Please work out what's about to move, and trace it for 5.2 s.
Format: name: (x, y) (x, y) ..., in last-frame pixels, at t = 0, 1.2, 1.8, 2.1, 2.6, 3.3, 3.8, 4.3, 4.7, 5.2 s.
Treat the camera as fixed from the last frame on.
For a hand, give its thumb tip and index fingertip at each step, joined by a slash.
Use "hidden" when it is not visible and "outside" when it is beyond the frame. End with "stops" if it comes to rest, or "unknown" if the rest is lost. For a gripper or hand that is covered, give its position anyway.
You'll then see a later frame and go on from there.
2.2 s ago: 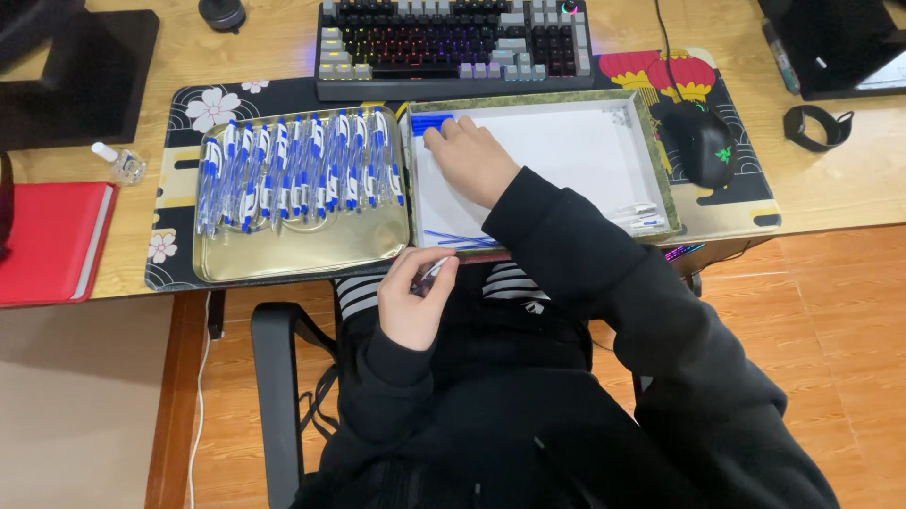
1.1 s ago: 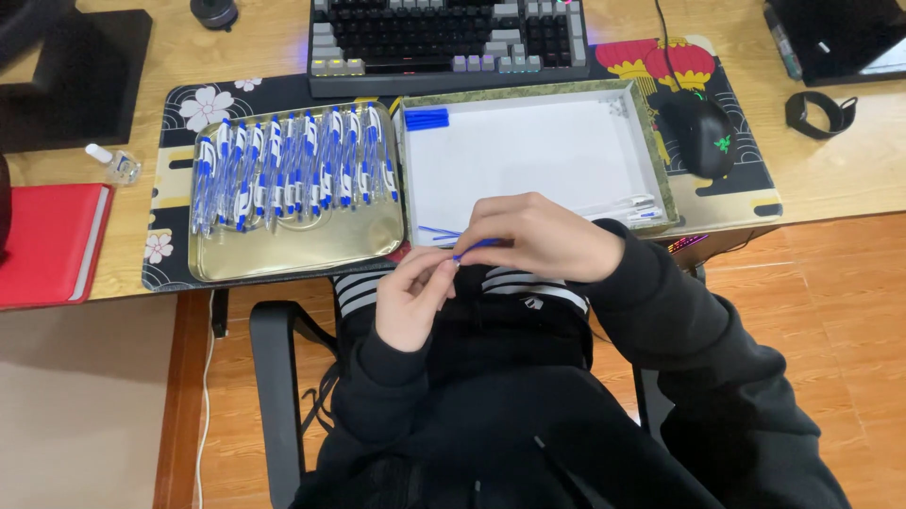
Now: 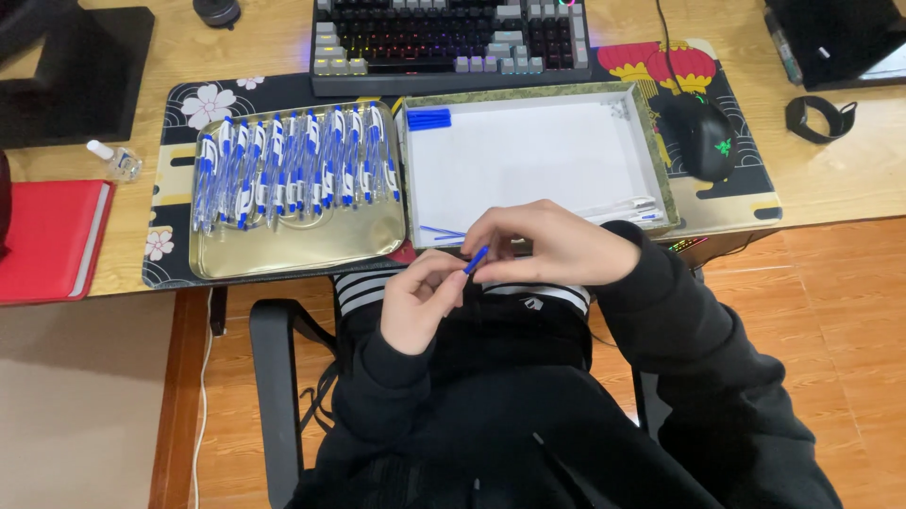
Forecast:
clear pen barrel with white clip: (449, 280) (398, 253) (347, 108) hidden hidden hidden hidden hidden hidden hidden
blue pen plunger: (477, 260) (410, 231) (346, 89) hidden hidden hidden hidden hidden hidden hidden
clear pen barrel with white clip: hidden hidden (576, 211) (589, 214) (557, 185) (422, 213) (430, 226) (468, 258) (483, 265) (484, 270)
left hand: (461, 272)/(469, 263) (407, 254)/(405, 234) (357, 99)/(338, 130) (465, 152)/(460, 143) (546, 212)/(549, 162) (417, 261)/(407, 220) (428, 273)/(417, 226) (457, 280)/(467, 250) (477, 280)/(480, 252) (477, 282)/(485, 260)
right hand: (476, 276)/(465, 253) (520, 270)/(499, 229) (609, 233)/(591, 229) (617, 204)/(620, 194) (578, 194)/(567, 182) (590, 161)/(608, 122) (590, 149)/(608, 117) (601, 153)/(600, 147) (517, 252)/(505, 242) (506, 254)/(505, 249)

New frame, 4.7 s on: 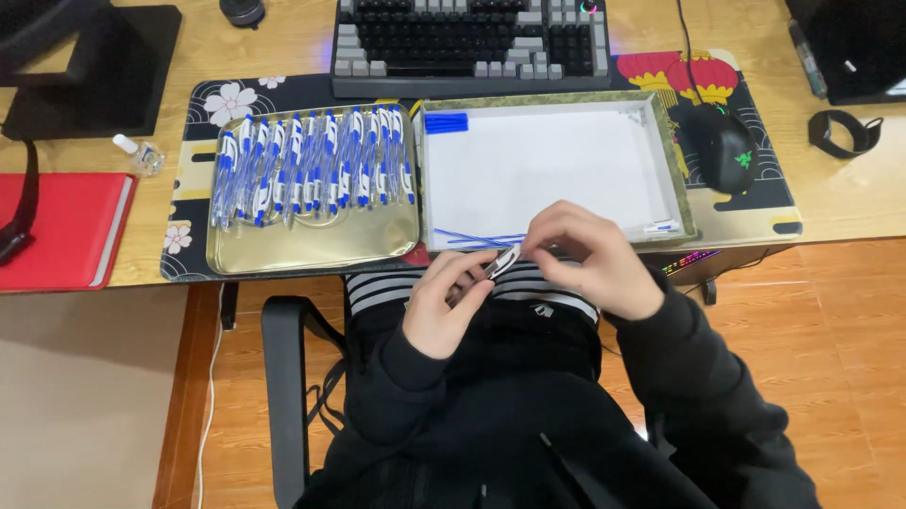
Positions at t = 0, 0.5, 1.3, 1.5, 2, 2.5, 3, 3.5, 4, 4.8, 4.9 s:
clear pen barrel with white clip: (495, 267) (496, 273) (483, 265) (477, 262) (465, 255) (472, 263) (464, 281) (445, 278) (440, 274) stops
blue ink refill: hidden (473, 238) (473, 238) (468, 237) (483, 232) (511, 229) (527, 228) (512, 242) hidden hidden hidden
left hand: (489, 282)/(492, 254) (488, 285)/(498, 263) (478, 275)/(485, 254) (474, 273)/(478, 251) (463, 268)/(462, 244) (476, 272)/(478, 247) (489, 279)/(491, 266) (471, 268)/(470, 260) (466, 266)/(463, 251) (450, 263)/(443, 250) (453, 263)/(444, 252)
right hand: (530, 256)/(519, 245) (519, 257)/(518, 252) (511, 255)/(503, 249) (480, 227)/(480, 219) (472, 240)/(477, 235) (505, 233)/(491, 170) (543, 209)/(562, 170) (534, 222)/(553, 203) (443, 169)/(433, 131) (476, 154)/(463, 144) (485, 174)/(469, 160)

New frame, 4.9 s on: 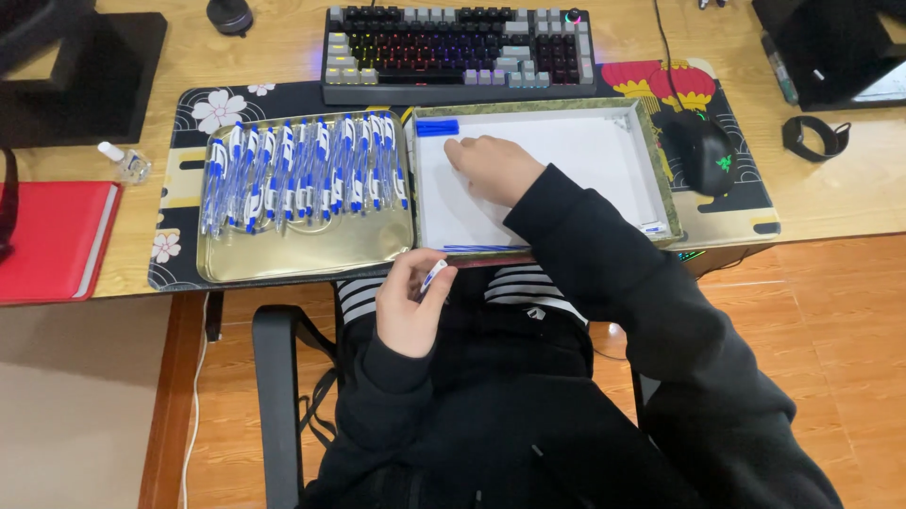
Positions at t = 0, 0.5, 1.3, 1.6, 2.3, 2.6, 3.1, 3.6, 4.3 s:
clear pen barrel with white clip: (430, 277) (426, 277) (436, 284) (437, 284) (441, 287) (437, 286) (448, 281) (437, 275) (306, 200)
blue pen plunger: (441, 142) (472, 220) (471, 264) (472, 261) (465, 269) (457, 271) (460, 268) (393, 228) (299, 172)
left hand: (450, 267)/(441, 256) (445, 263)/(444, 255) (459, 273)/(457, 262) (458, 273)/(459, 265) (462, 276)/(466, 267) (454, 273)/(458, 264) (464, 282)/(465, 263) (445, 273)/(449, 254) (317, 220)/(289, 179)
right hand: (477, 180)/(462, 165) (460, 227)/(444, 223) (472, 268)/(448, 269) (478, 264)/(462, 253) (466, 274)/(460, 265) (465, 275)/(451, 271) (479, 261)/(456, 252) (484, 255)/(464, 250) (499, 252)/(481, 253)

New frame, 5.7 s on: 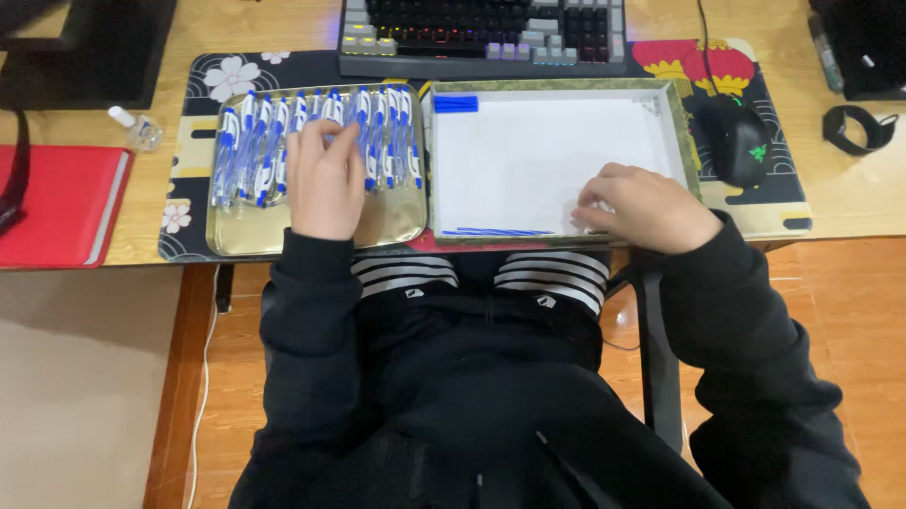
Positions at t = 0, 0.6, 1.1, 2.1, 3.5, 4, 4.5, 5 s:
clear pen barrel with white clip: (606, 226) (614, 229) (610, 214) (487, 229) (477, 225) (476, 232) stops
left hand: (350, 149)/(356, 133) (451, 207)/(464, 196) (449, 210)/(460, 199) (478, 267)/(489, 242) (481, 271)/(483, 231) stops
right hand: (578, 215)/(584, 207) (613, 222)/(603, 225) (612, 224)/(608, 216) (591, 149)/(600, 107) (636, 123)/(639, 128) (622, 137)/(635, 129) (629, 129)/(643, 123) (624, 130)/(639, 131)

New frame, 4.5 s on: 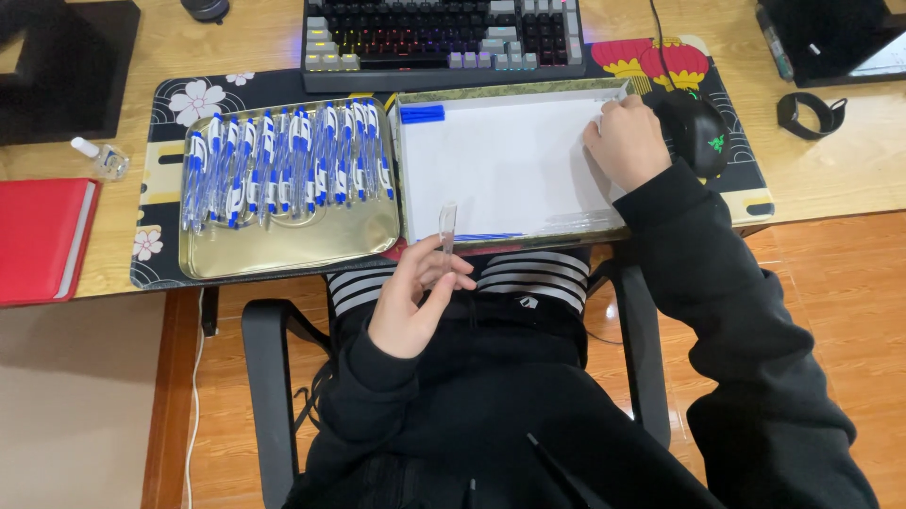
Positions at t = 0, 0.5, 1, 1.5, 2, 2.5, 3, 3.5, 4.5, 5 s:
clear pen barrel with white clip: (447, 238) (448, 239) (443, 235) (472, 263) (469, 268) (459, 258) (454, 272) (450, 273) (423, 273) (419, 271)
blue ink refill: hidden hidden hidden (465, 236) (465, 236) (468, 236) (474, 194) (488, 189) (476, 230) (448, 243)
left hand: (449, 278)/(447, 236) (448, 279)/(448, 239) (446, 277)/(444, 235) (463, 280)/(472, 244) (466, 281)/(475, 245) (458, 272)/(466, 238) (462, 279)/(466, 253) (460, 274)/(469, 248) (443, 260)/(444, 253) (442, 258)/(438, 244)
right hand: (595, 125)/(608, 119) (589, 127)/(604, 127) (612, 136)/(614, 135) (548, 175)/(533, 161) (488, 251)/(474, 242) (473, 238)/(467, 234) (466, 196)/(468, 189) (484, 193)/(475, 122) (485, 216)/(499, 198) (449, 256)/(443, 225)

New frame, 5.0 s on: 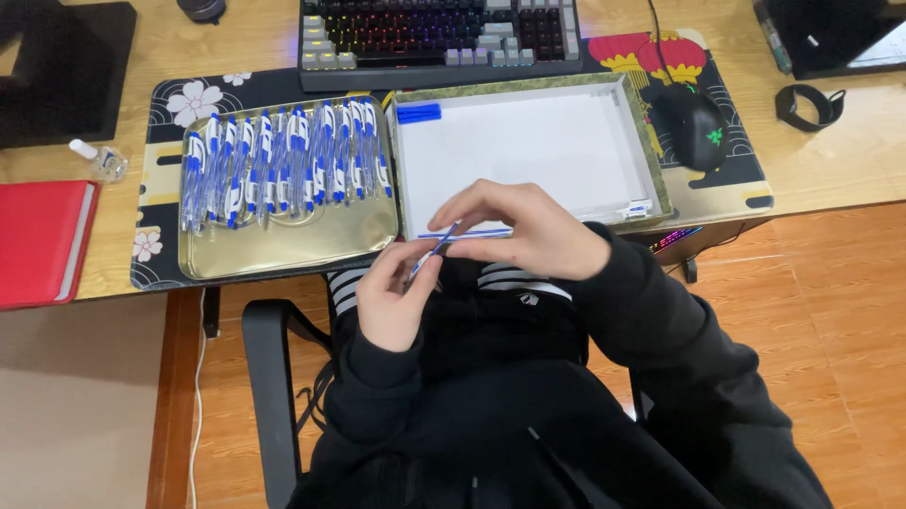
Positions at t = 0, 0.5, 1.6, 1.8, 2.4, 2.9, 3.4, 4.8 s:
clear pen barrel with white clip: (418, 269) (414, 269) (415, 271) (413, 270) (414, 271) (416, 271) (417, 274) (436, 278)
blue pen plunger: hidden hidden hidden hidden hidden hidden (420, 108) (448, 261)
left hand: (441, 255)/(437, 241) (439, 258)/(440, 249) (441, 258)/(443, 250) (440, 258)/(441, 249) (442, 262)/(443, 254) (443, 261)/(444, 252) (444, 262)/(445, 251) (444, 273)/(447, 266)
right hand: (447, 253)/(440, 222) (429, 181)/(417, 150) (411, 164)/(406, 134) (418, 150)/(418, 132) (436, 133)/(430, 119) (437, 122)/(432, 117) (444, 127)/(436, 122) (456, 257)/(443, 248)

